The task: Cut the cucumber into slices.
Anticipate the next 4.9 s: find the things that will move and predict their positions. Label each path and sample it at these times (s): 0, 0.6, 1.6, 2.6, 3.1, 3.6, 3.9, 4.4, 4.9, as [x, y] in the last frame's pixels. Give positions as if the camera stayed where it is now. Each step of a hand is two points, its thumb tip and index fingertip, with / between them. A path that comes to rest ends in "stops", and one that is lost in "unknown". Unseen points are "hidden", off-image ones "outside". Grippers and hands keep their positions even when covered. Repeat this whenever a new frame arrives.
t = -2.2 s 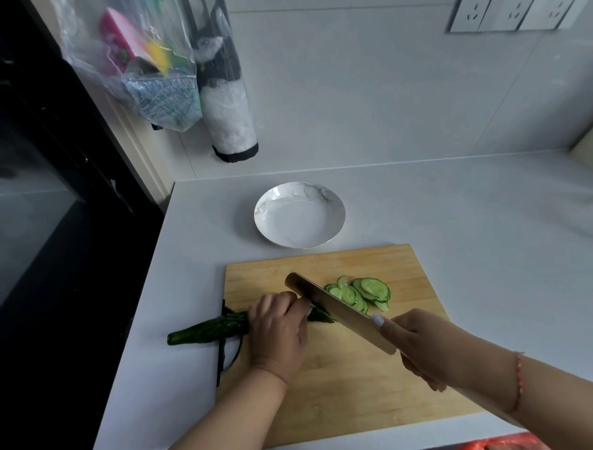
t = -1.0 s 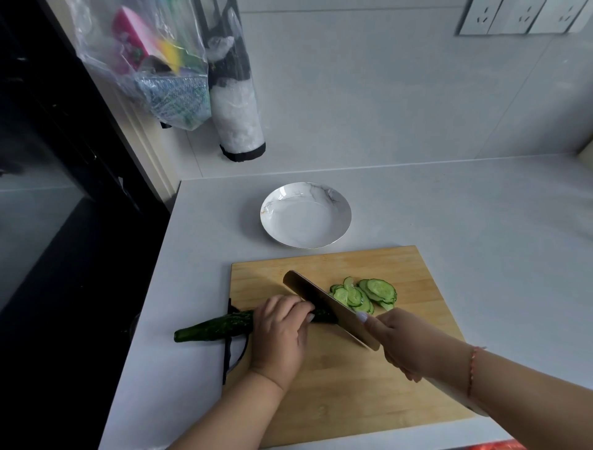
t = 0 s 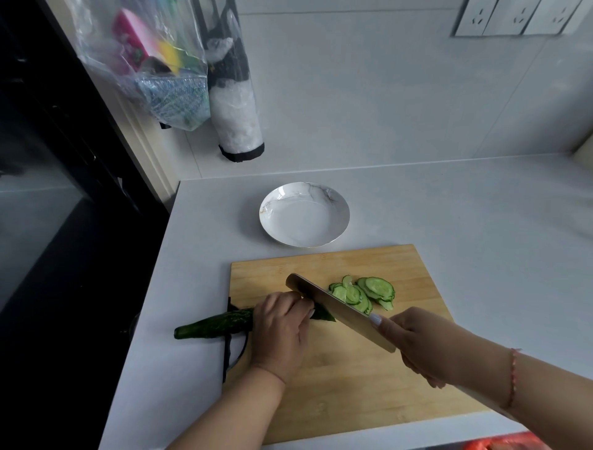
cleaver knife: [347, 316] [335, 311] [349, 310] [335, 310] [336, 311] [349, 314] [346, 313] [334, 312] [345, 313]
left hand: [308, 309]/[311, 305] [305, 310]/[310, 307] [314, 307]/[315, 306] [311, 309]/[315, 309] [301, 309]/[306, 306] [300, 313]/[311, 300] stops
right hand: [369, 313]/[395, 350] [348, 308]/[376, 344] [369, 306]/[393, 346] [348, 306]/[379, 344] [350, 308]/[380, 344] [371, 311]/[395, 348] [366, 310]/[390, 348] [349, 308]/[376, 344] [366, 310]/[390, 348]

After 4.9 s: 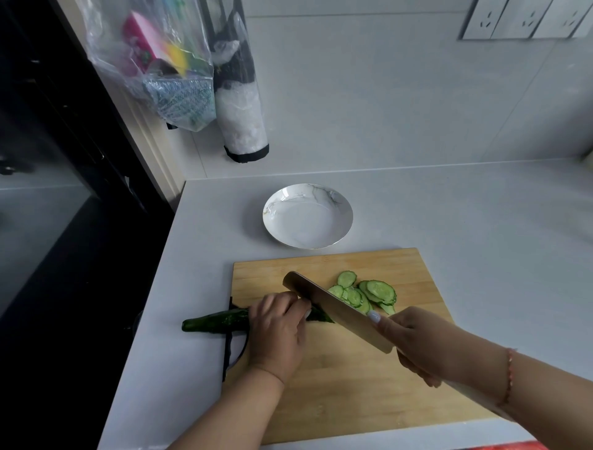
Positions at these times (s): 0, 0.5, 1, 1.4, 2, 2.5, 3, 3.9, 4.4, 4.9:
dark green cucumber: [238, 320] [238, 320] [238, 319] [238, 319] [238, 319] [238, 320] [233, 321] [258, 321] stops
cleaver knife: [346, 315] [337, 312] [329, 312] [342, 316] [330, 314] [330, 313] [334, 313] [363, 312] [363, 316] [349, 312]
left hand: [299, 314]/[309, 306] [299, 318]/[309, 308] [293, 317]/[303, 316] [296, 315]/[304, 314] [295, 315]/[304, 316] [297, 322]/[304, 312] [286, 325]/[298, 310] [320, 310]/[322, 308] stops
right hand: [366, 313]/[390, 352] [355, 309]/[381, 349] [344, 308]/[373, 345] [362, 314]/[387, 353] [345, 308]/[376, 347] [347, 309]/[372, 344] [350, 306]/[374, 343] [386, 308]/[405, 345] [385, 312]/[408, 349] [363, 307]/[391, 345]

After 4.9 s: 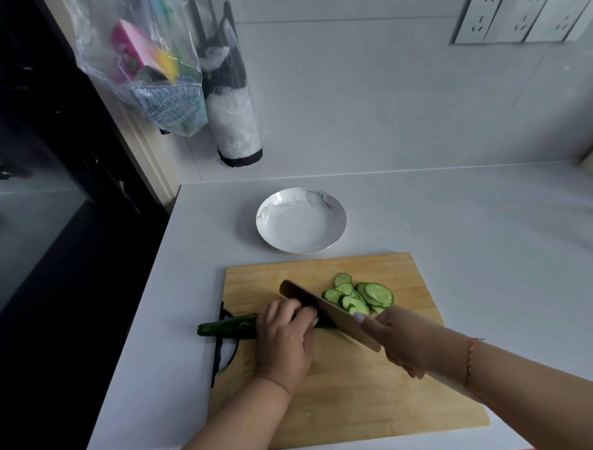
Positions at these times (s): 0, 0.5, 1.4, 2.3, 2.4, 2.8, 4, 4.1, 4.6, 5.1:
dark green cucumber: [246, 327] [246, 326] [246, 326] [246, 326] [246, 326] [246, 326] [235, 328] stops
cleaver knife: [338, 318] [339, 316] [331, 317] [341, 319] [340, 320] [335, 318] [332, 319] [335, 320] [334, 322] [325, 321]
left hand: [309, 318]/[313, 314] [304, 321]/[312, 315] [304, 322]/[311, 318] [299, 322]/[308, 321] [299, 322]/[309, 320] [300, 320]/[309, 320] [289, 325]/[301, 314] [289, 325]/[302, 314] [289, 329]/[302, 316] [293, 321]/[299, 318]
right hand: [351, 313]/[380, 352] [358, 312]/[385, 350] [344, 313]/[375, 351] [361, 314]/[387, 355] [360, 315]/[383, 354] [352, 312]/[382, 352] [349, 315]/[381, 350] [354, 317]/[386, 350] [351, 319]/[381, 356] [339, 317]/[374, 356]

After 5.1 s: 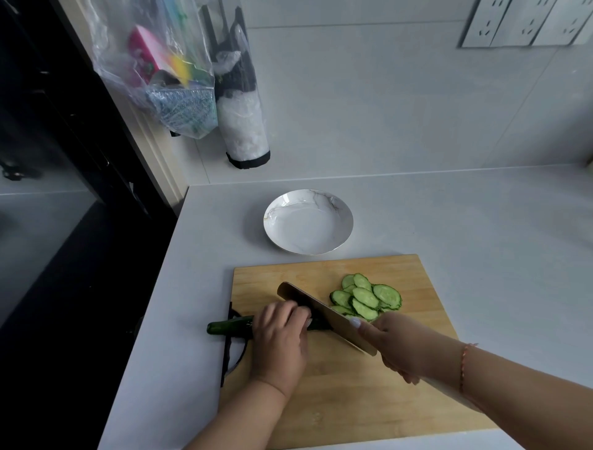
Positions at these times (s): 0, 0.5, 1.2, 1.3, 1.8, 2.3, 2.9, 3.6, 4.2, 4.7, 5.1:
cleaver knife: [335, 321] [348, 324] [335, 321] [329, 321] [336, 323] [344, 323] [330, 323] [336, 321] [331, 321] [331, 321] [356, 313]
left hand: [302, 322]/[308, 319] [302, 319]/[306, 318] [302, 319]/[307, 319] [302, 320]/[307, 320] [297, 322]/[305, 321] [299, 320]/[305, 320] [297, 321]/[304, 320] [293, 326]/[305, 324] [294, 323]/[303, 324] [299, 323]/[303, 319] [297, 334]/[302, 316]
right hand: [348, 318]/[384, 356] [367, 321]/[398, 356] [349, 316]/[380, 357] [342, 315]/[381, 358] [352, 319]/[384, 357] [364, 319]/[392, 358] [346, 317]/[374, 353] [355, 317]/[383, 355] [346, 316]/[376, 356] [347, 313]/[373, 353] [373, 304]/[393, 344]

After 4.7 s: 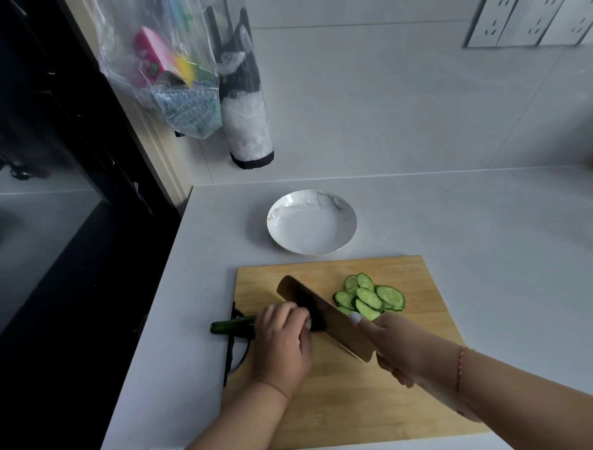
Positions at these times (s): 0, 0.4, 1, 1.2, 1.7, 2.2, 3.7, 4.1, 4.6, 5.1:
dark green cucumber: [247, 327] [245, 326] [263, 327] [256, 326] stops
cleaver knife: [334, 322] [360, 314] [361, 320] [359, 322] [364, 327] [356, 324] [358, 327] [343, 323] [354, 323] [346, 322]
left hand: [302, 323]/[306, 320] [300, 334]/[305, 317] [316, 327]/[324, 318] [311, 324]/[322, 317] [312, 329]/[323, 318] [313, 330]/[325, 318] [318, 324]/[323, 317] [317, 331]/[322, 320] [318, 324]/[322, 317] [319, 324]/[322, 318]
right hand: [350, 314]/[376, 354] [377, 305]/[397, 346] [379, 310]/[402, 354] [377, 314]/[399, 359] [385, 321]/[409, 365] [375, 317]/[404, 360] [382, 326]/[404, 358] [356, 317]/[388, 355] [374, 317]/[403, 356] [364, 316]/[394, 357]

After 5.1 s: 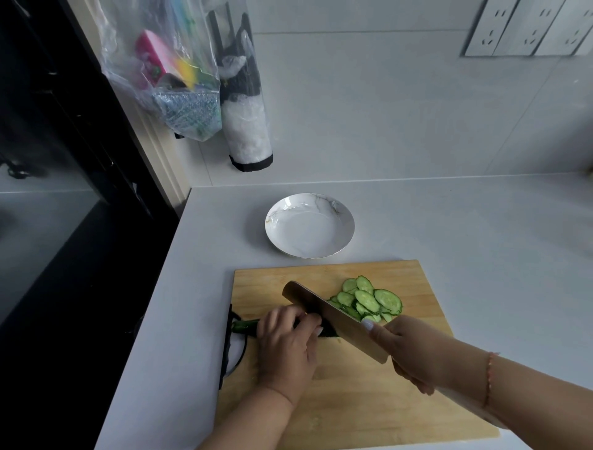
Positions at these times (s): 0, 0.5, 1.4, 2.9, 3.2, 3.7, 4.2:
dark green cucumber: [252, 328] [253, 327] [253, 327] [252, 327] [253, 326] [281, 327] [285, 329]
left hand: [315, 327]/[319, 322] [308, 331]/[315, 328] [311, 327]/[316, 325] [306, 329]/[313, 324] [305, 332]/[312, 325] [297, 345]/[308, 327] [309, 332]/[316, 324]
right hand: [361, 320]/[390, 361] [352, 321]/[381, 359] [361, 323]/[388, 368] [368, 325]/[395, 371] [352, 325]/[381, 366] [368, 320]/[397, 360] [374, 316]/[404, 357]

